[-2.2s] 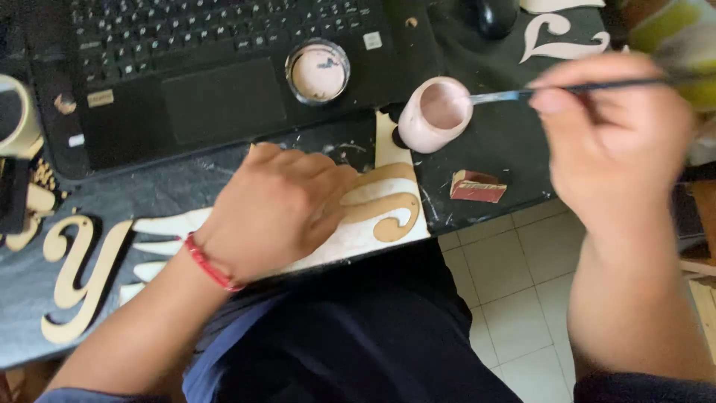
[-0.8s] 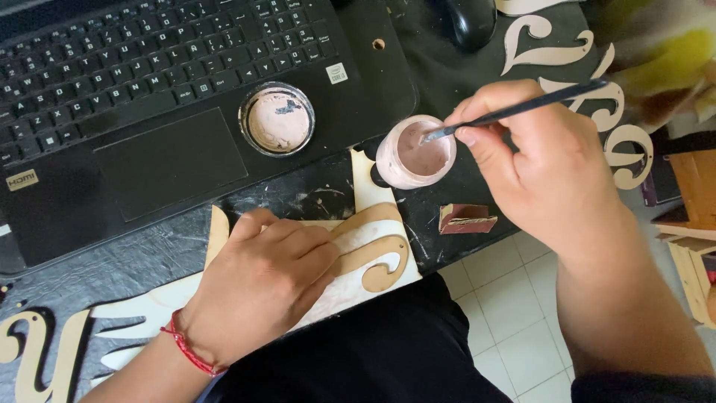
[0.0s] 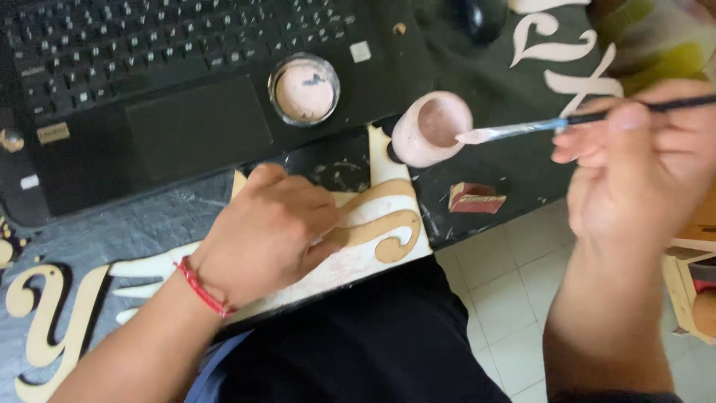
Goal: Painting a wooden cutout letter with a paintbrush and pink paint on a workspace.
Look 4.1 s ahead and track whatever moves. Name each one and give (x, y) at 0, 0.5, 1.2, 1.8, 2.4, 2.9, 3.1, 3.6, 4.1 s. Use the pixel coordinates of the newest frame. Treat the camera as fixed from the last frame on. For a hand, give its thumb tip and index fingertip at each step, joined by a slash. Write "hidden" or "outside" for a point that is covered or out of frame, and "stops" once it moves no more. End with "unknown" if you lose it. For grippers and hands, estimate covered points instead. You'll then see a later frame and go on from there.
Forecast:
thin black paintbrush: (593, 118) (518, 225) (495, 209) (498, 221) (496, 227) (493, 228) (498, 232) (504, 227) (509, 226)
curly wooden cutout letter: (342, 221) (335, 228) (327, 231) stops
left hand: (346, 228)/(317, 240) (335, 247)/(313, 228) (325, 240)/(312, 225) (328, 237)/(311, 231) (328, 232)/(306, 236) stops
right hand: (626, 99)/(625, 109) (523, 218)/(539, 223) (483, 199)/(505, 202) (487, 211)/(509, 213) (492, 217)/(515, 221) (479, 215)/(502, 217) (484, 218)/(507, 221) (492, 214)/(516, 220) (498, 214)/(522, 219)

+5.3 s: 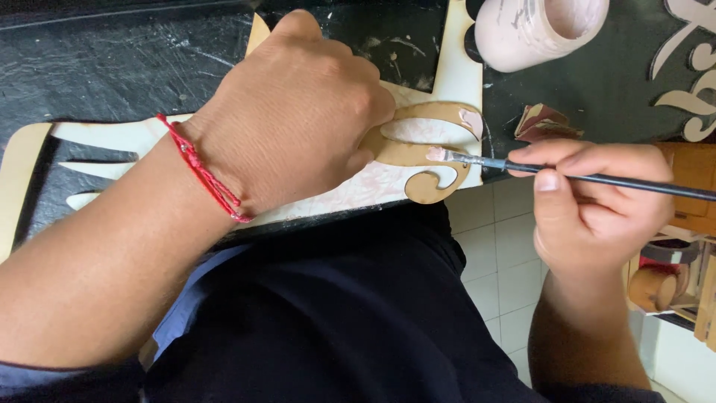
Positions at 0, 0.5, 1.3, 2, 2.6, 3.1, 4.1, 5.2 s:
thin black paintbrush: (573, 176) (594, 186) (582, 179) (598, 179) (584, 165) (592, 175) (603, 183) (617, 180)
right hand: (545, 161)/(571, 164) (564, 165)/(594, 175) (523, 165)/(544, 166) (563, 157)/(589, 166) (533, 150)/(556, 149) (545, 159)/(568, 163) (552, 166)/(576, 169) (609, 155)/(621, 173)

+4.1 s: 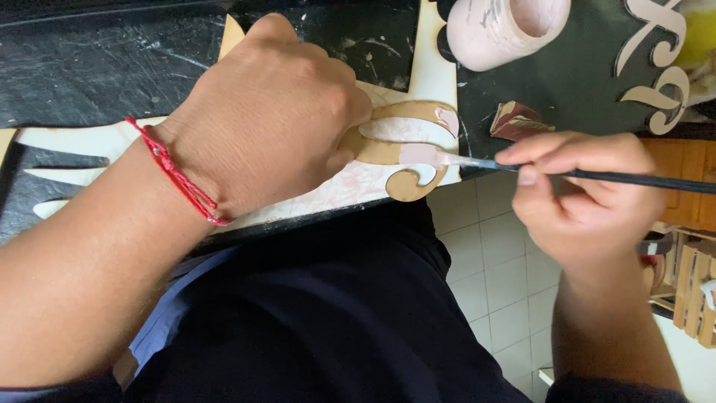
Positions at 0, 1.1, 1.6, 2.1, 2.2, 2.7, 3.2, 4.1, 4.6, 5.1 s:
thin black paintbrush: (571, 172) (583, 170) (561, 152) (571, 166) (557, 172) (568, 179) (578, 187) (586, 236) (573, 167) (572, 158)
right hand: (523, 158)/(545, 161) (575, 146)/(587, 163) (540, 134)/(561, 144) (542, 152)/(561, 150) (536, 162)/(556, 161) (537, 160)/(562, 169) (545, 166)/(570, 174) (573, 214)/(594, 226) (551, 146)/(587, 152) (546, 139)/(584, 144)

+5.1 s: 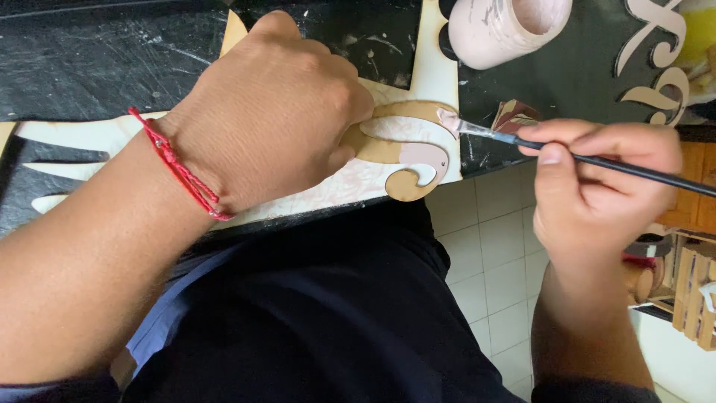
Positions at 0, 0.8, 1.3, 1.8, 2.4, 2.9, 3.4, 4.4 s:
thin black paintbrush: (576, 157) (564, 257) (566, 246) (562, 240) (553, 250) (541, 260) (519, 257) (517, 209)
left hand: (355, 130)/(327, 128) (355, 132)/(327, 127) (349, 136)/(328, 127) (349, 137)/(331, 129) (347, 139)/(328, 129) (349, 136)/(328, 127) (351, 144)/(332, 127) (341, 138)/(327, 127)
right hand: (550, 137)/(588, 142) (546, 235)/(578, 250) (549, 215)/(540, 234) (539, 206)/(542, 240) (528, 217)/(535, 245) (514, 232)/(551, 245) (486, 234)/(521, 243) (508, 196)/(522, 201)

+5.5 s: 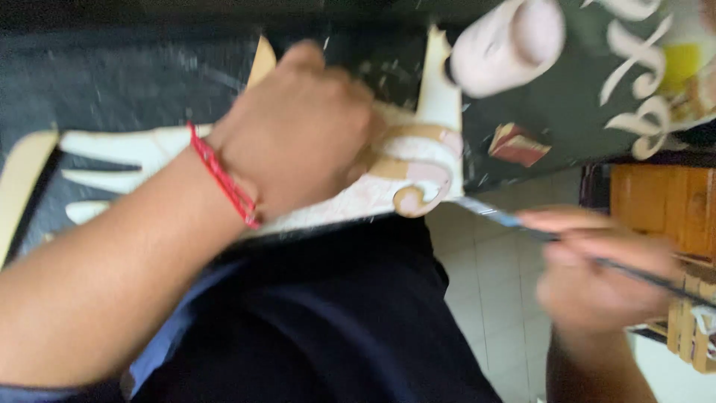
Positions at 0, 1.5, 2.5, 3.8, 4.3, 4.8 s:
thin black paintbrush: (582, 254) (548, 209) (522, 224) (525, 227) (534, 222) (532, 236)
left hand: (379, 149)/(337, 159) (365, 150)/(342, 149) (364, 152)/(344, 142) (362, 148)/(346, 143) (356, 147)/(343, 147) (361, 152)/(343, 145)
right hand: (558, 228)/(573, 251) (561, 200)/(564, 201) (507, 207)/(518, 217) (510, 208)/(517, 221) (533, 204)/(541, 216) (516, 221)/(518, 228)

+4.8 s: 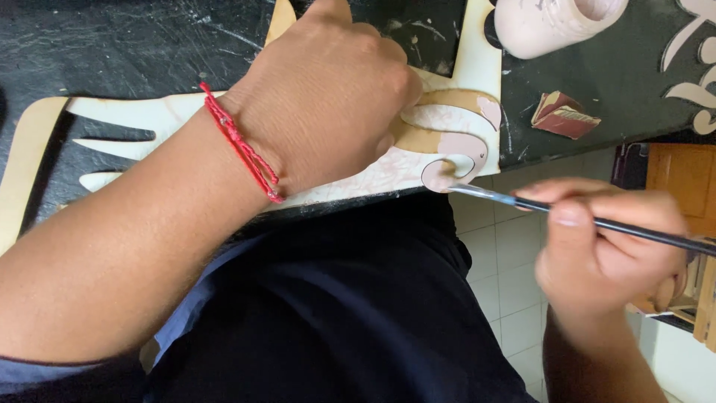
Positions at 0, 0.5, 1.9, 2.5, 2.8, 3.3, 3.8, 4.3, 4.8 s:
thin black paintbrush: (582, 219) (580, 225) (584, 207) (615, 211) (590, 233) (601, 232) (601, 216) (606, 195) (585, 215)
right hand: (565, 201)/(564, 210) (551, 203)/(552, 219) (548, 178)/(537, 195) (603, 177)/(597, 203) (557, 200)/(555, 227) (568, 193)/(555, 217) (564, 185)/(567, 213) (592, 177)/(597, 185) (540, 203)/(554, 195)

